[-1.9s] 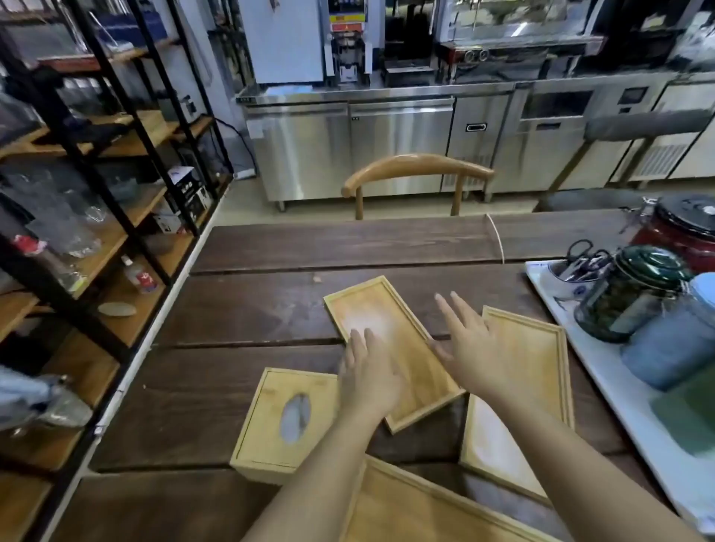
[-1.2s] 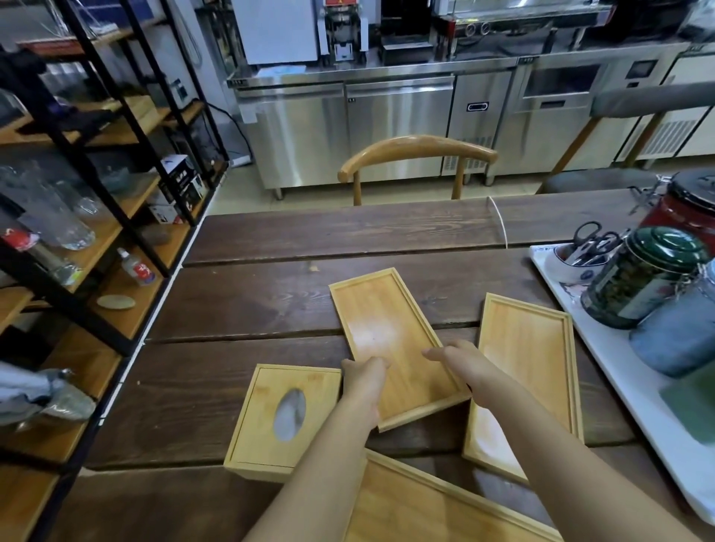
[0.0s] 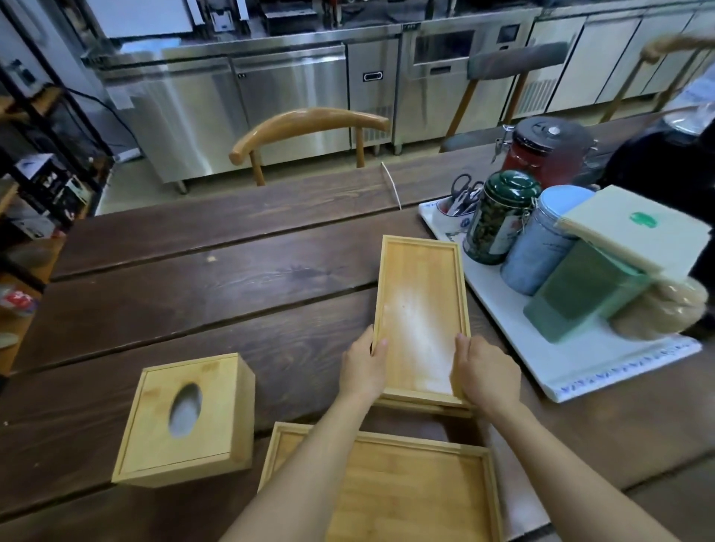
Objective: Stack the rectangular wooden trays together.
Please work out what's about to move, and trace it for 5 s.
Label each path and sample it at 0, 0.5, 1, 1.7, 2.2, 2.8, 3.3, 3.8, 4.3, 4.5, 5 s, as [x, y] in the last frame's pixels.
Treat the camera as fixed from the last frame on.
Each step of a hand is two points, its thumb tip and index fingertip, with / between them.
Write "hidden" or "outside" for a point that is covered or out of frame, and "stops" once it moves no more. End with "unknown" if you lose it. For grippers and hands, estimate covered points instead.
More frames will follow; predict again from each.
rectangular wooden tray: [422, 316] [420, 324] [430, 354] [430, 354] [430, 354] [430, 354] hidden hidden hidden hidden hidden
rectangular wooden tray: [391, 494] [391, 494] [391, 494] [377, 512] [386, 522] [396, 395] [427, 335] [422, 317] stops
left hand: [385, 336]/[391, 327] [385, 350]/[389, 330] [389, 395]/[375, 355] outside outside [372, 431]/[343, 385] [381, 339]/[399, 311] [377, 317]/[392, 293] [390, 319]/[382, 299] [394, 304]/[390, 287] [394, 304]/[384, 284]
right hand: [463, 330]/[469, 348] [462, 337]/[471, 352] [432, 362]/[439, 371] [398, 438]/[406, 435] [380, 434]/[401, 443] [439, 360]/[437, 380] [474, 320]/[467, 336] [464, 306]/[460, 327] [451, 307]/[453, 301] [445, 297]/[444, 285] [451, 294]/[446, 281]

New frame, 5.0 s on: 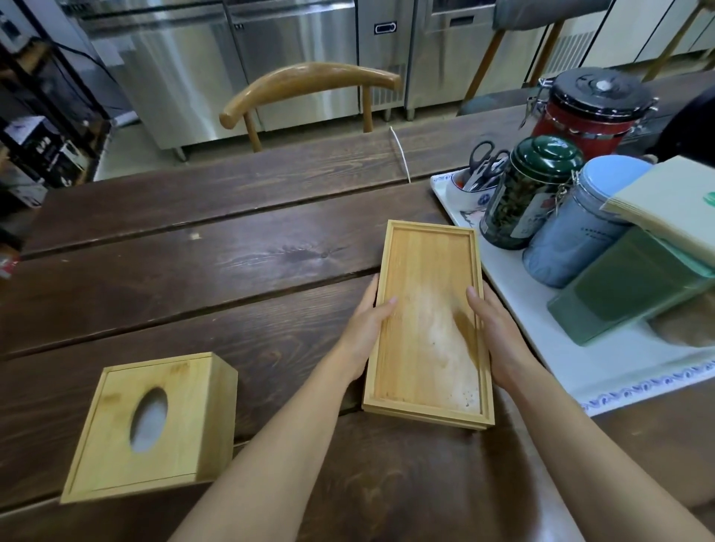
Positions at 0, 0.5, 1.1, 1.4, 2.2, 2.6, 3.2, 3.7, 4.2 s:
rectangular wooden tray: [431, 316] [430, 317] [430, 316] [432, 321] [453, 307] [465, 303] [465, 297] [463, 291] [463, 290]
left hand: [397, 296]/[386, 271] [397, 305]/[386, 279] [401, 285]/[389, 265] [394, 299]/[386, 279] [416, 314]/[395, 283] [427, 304]/[401, 277] [435, 295]/[398, 273] [431, 288]/[398, 266] [427, 289]/[396, 268]
right hand: [464, 287]/[459, 270] [467, 298]/[465, 278] [468, 266]/[468, 255] [473, 293]/[465, 274] [491, 296]/[484, 280] [499, 291]/[491, 270] [497, 280]/[486, 264] [494, 276]/[484, 261] [502, 283]/[487, 259]

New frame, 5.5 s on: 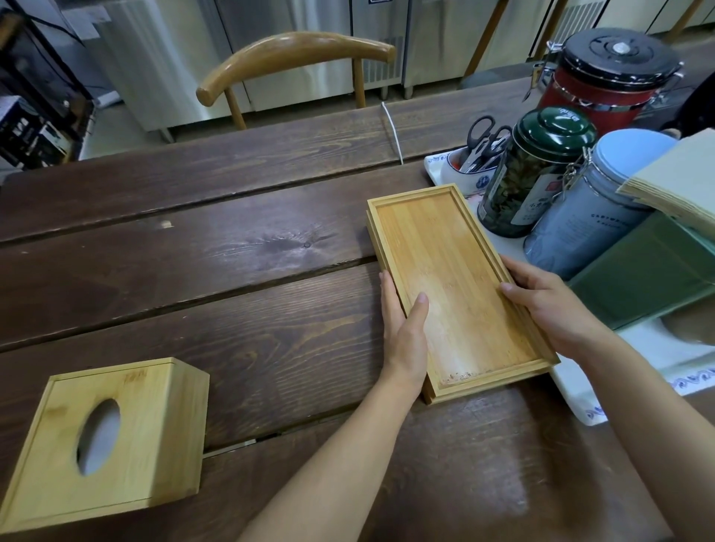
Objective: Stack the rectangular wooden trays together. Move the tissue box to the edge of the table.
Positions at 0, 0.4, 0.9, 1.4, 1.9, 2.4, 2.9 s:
wooden tissue box: [107, 441] [107, 441] [107, 441] [79, 471] outside outside outside
left hand: [428, 291]/[387, 264] [396, 292]/[372, 271] [105, 341]/[107, 318] [53, 468]/[59, 435] outside unknown
right hand: [501, 283]/[485, 252] [492, 266]/[496, 242] [242, 332]/[263, 290] [53, 491]/[107, 415] outside outside outside

